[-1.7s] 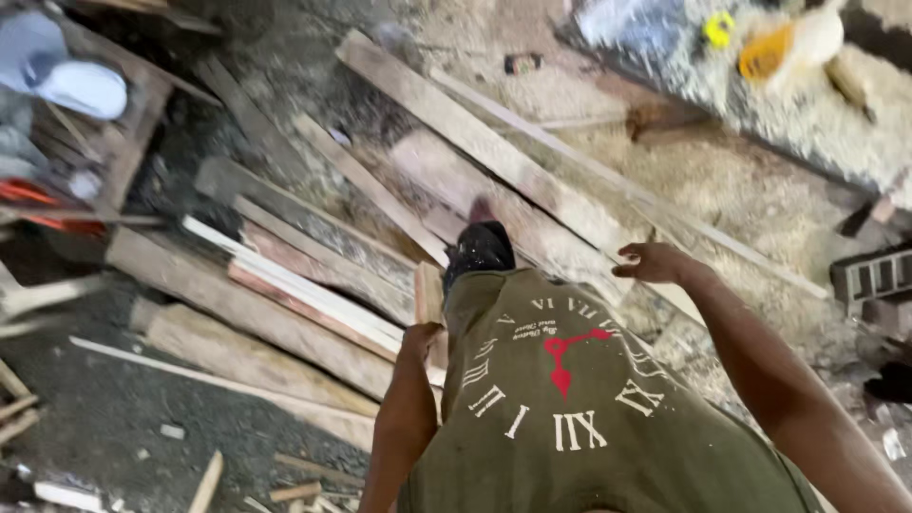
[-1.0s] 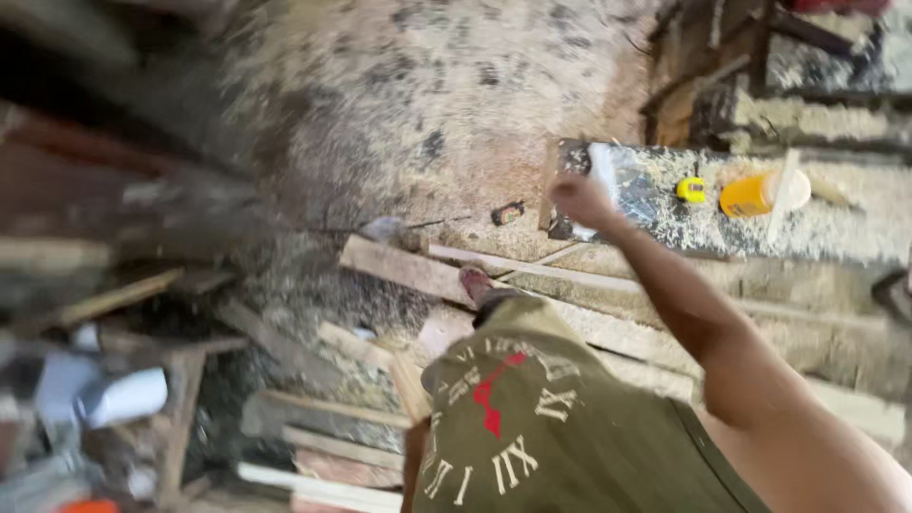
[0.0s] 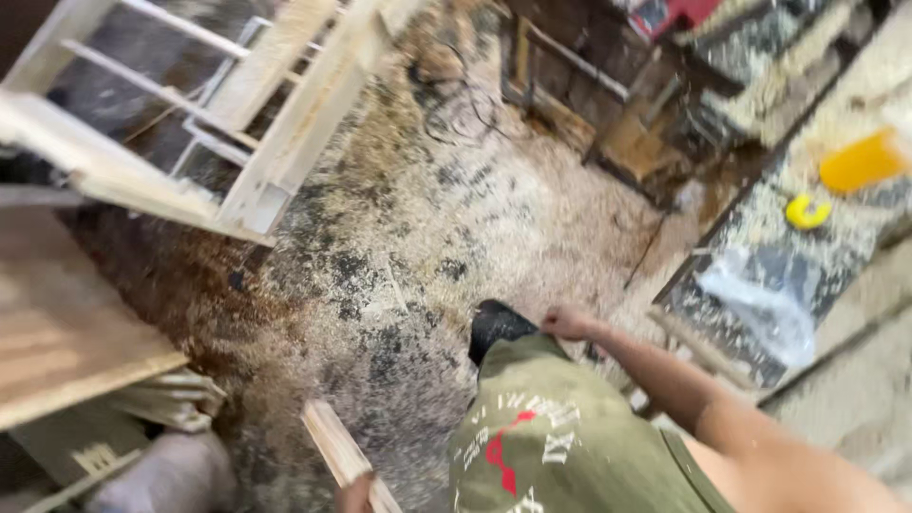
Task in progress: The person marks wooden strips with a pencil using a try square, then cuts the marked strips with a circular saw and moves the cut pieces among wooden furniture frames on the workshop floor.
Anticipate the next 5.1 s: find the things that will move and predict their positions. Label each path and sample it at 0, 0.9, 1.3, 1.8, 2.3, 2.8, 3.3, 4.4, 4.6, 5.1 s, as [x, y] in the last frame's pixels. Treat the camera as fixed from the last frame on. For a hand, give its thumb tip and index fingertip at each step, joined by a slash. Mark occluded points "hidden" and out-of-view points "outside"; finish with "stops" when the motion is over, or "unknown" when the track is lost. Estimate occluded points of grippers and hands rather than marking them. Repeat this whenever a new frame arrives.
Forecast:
pale wooden strip with a yellowish face: [346, 459] [363, 229] [401, 52] outside outside outside outside outside outside outside
plain pale wooden strip: [338, 462] [352, 208] [387, 11] outside outside outside outside outside stops
left hand: [381, 440]/[373, 453] [374, 255]/[358, 253] [376, 93]/[363, 79] [481, 14]/outside outside outside outside outside/[488, 16] outside [473, 2]/outside
right hand: [534, 325]/[537, 319] [471, 137]/[455, 103] [492, 145]/[504, 149] [513, 132]/[527, 136] [554, 98]/[566, 101] outside outside outside outside outside

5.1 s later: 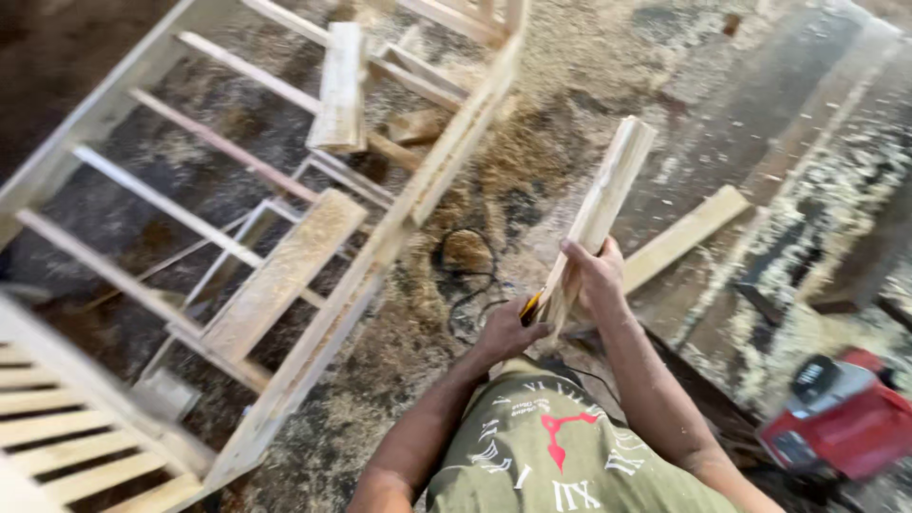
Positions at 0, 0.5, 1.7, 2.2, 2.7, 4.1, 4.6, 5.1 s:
pale wooden strip with a yellowish face: [596, 221] [422, 299] outside outside outside outside outside outside
yellow pencil with a red eraser: [530, 305] [390, 367] outside outside outside outside outside outside
left hand: [551, 333]/[540, 305] [420, 365]/[410, 355] outside outside outside outside outside outside
right hand: [570, 246]/[585, 231] [411, 327]/[402, 332] outside outside outside outside outside outside

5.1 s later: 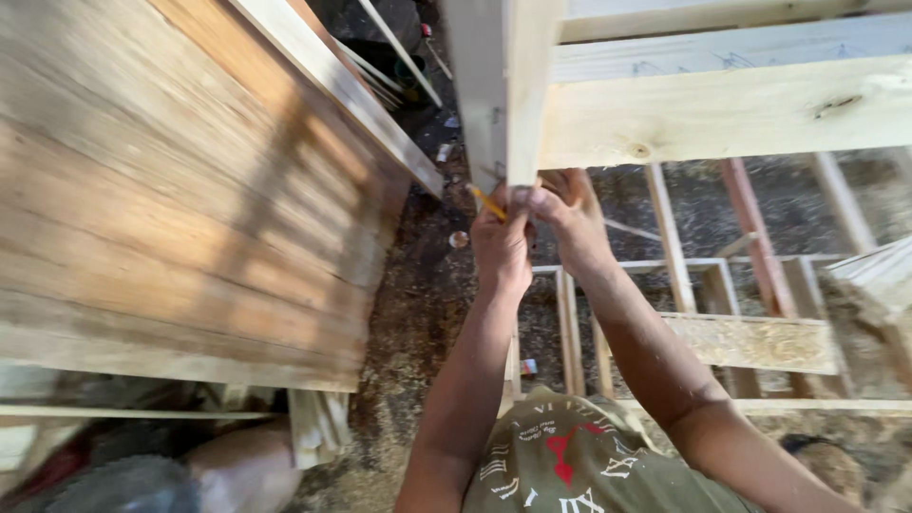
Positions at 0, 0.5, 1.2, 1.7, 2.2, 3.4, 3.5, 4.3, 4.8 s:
pale wooden strip with a yellowish face: [530, 86] [387, 88] [278, 68] [149, 23] [100, 17] stops
yellow pencil with a red eraser: [487, 202] [448, 236] [392, 273] [314, 326] [542, 257] [555, 196] [535, 195] [499, 205] [503, 203]
left hand: [525, 194]/[526, 183] [459, 226]/[468, 215] [430, 242]/[436, 247] [365, 338]/[290, 307] [610, 306]/[549, 235] [535, 170]/[564, 142] [519, 176]/[545, 133] [493, 207]/[504, 149] [495, 195]/[508, 151]
right hand: [534, 196]/[546, 164] [481, 206]/[487, 174] [449, 223]/[460, 186] [430, 233]/[444, 185] [424, 252]/[441, 195] [424, 257]/[437, 198] [425, 256]/[442, 194] [431, 254]/[451, 188] [438, 253]/[450, 191]

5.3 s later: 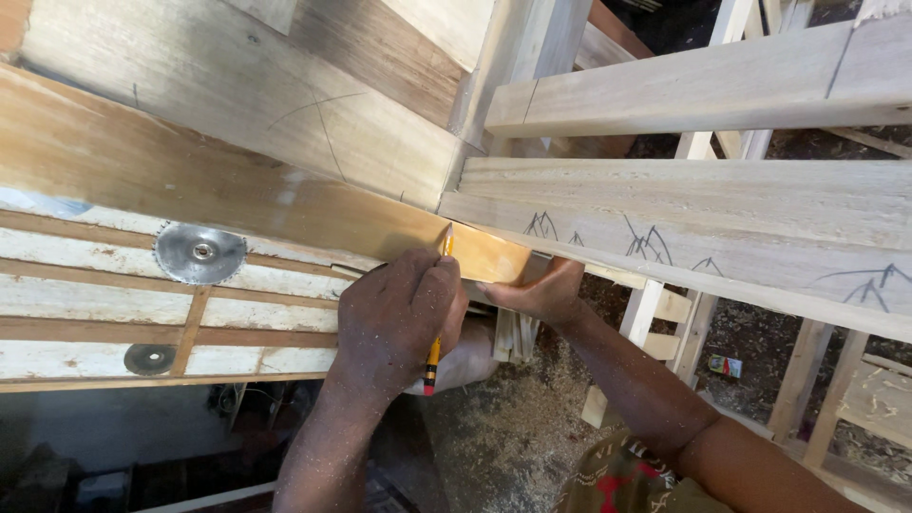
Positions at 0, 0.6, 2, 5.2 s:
pale wooden strip with a yellowish face: [245, 182] [249, 184] [253, 179] [433, 170]
yellow pencil with a red eraser: [437, 311] [438, 307] [368, 374] hidden
left hand: [453, 287]/[450, 265] [453, 294]/[448, 264] [386, 327]/[386, 311] unknown
right hand: [487, 288]/[512, 230] [484, 288]/[513, 229] [481, 285]/[512, 230] [407, 173]/[433, 154]

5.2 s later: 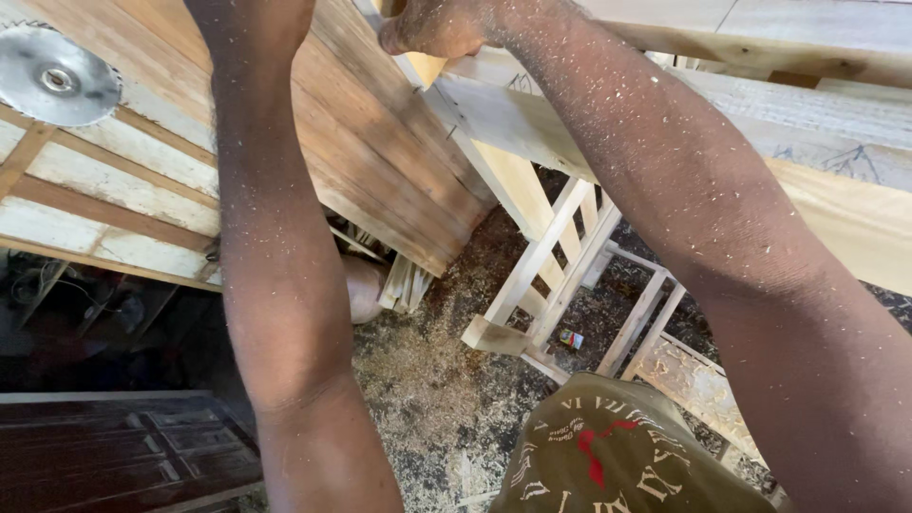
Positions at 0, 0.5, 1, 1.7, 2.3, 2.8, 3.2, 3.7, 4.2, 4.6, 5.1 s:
pale wooden strip with a yellowish face: [413, 50] [418, 58] [414, 56] [339, 10] [336, 12] [334, 13] [331, 10] [335, 12] stops
yellow pencil with a red eraser: hidden hidden [232, 67] [403, 148] stops
right hand: [391, 39]/[416, 37] [423, 65]/[397, 37] [384, 42]/[406, 32] [357, 46]/[394, 42] [354, 49]/[384, 60] [354, 53]/[385, 66] [351, 56]/[388, 63] [356, 53]/[387, 62] [358, 56]/[392, 64] [356, 50]/[388, 57] [357, 58]/[393, 65]

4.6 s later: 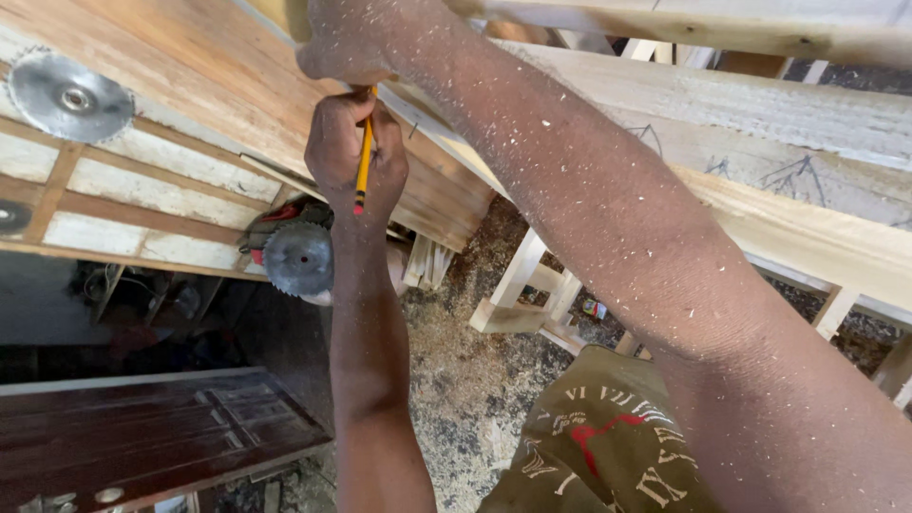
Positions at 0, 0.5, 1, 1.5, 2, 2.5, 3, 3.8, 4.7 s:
pale wooden strip with a yellowish face: [282, 19] [283, 16] [285, 17] [286, 12] [289, 12] outside [441, 78] outside outside
yellow pencil with a red eraser: [365, 150] [365, 150] [359, 151] [363, 150] [361, 153] [375, 198] [410, 253] outside outside
left hand: [378, 101]/[368, 103] [380, 100]/[369, 104] [375, 103]/[364, 101] [377, 102]/[367, 102] [377, 100]/[364, 101] [393, 150]/[381, 153] [449, 252]/[418, 197] outside outside
right hand: [309, 53]/[346, 53] [310, 62]/[352, 61] [306, 52]/[343, 48] [309, 55]/[356, 59] [312, 53]/[354, 46] [321, 53]/[342, 22] [408, 170]/[467, 162] outside outside

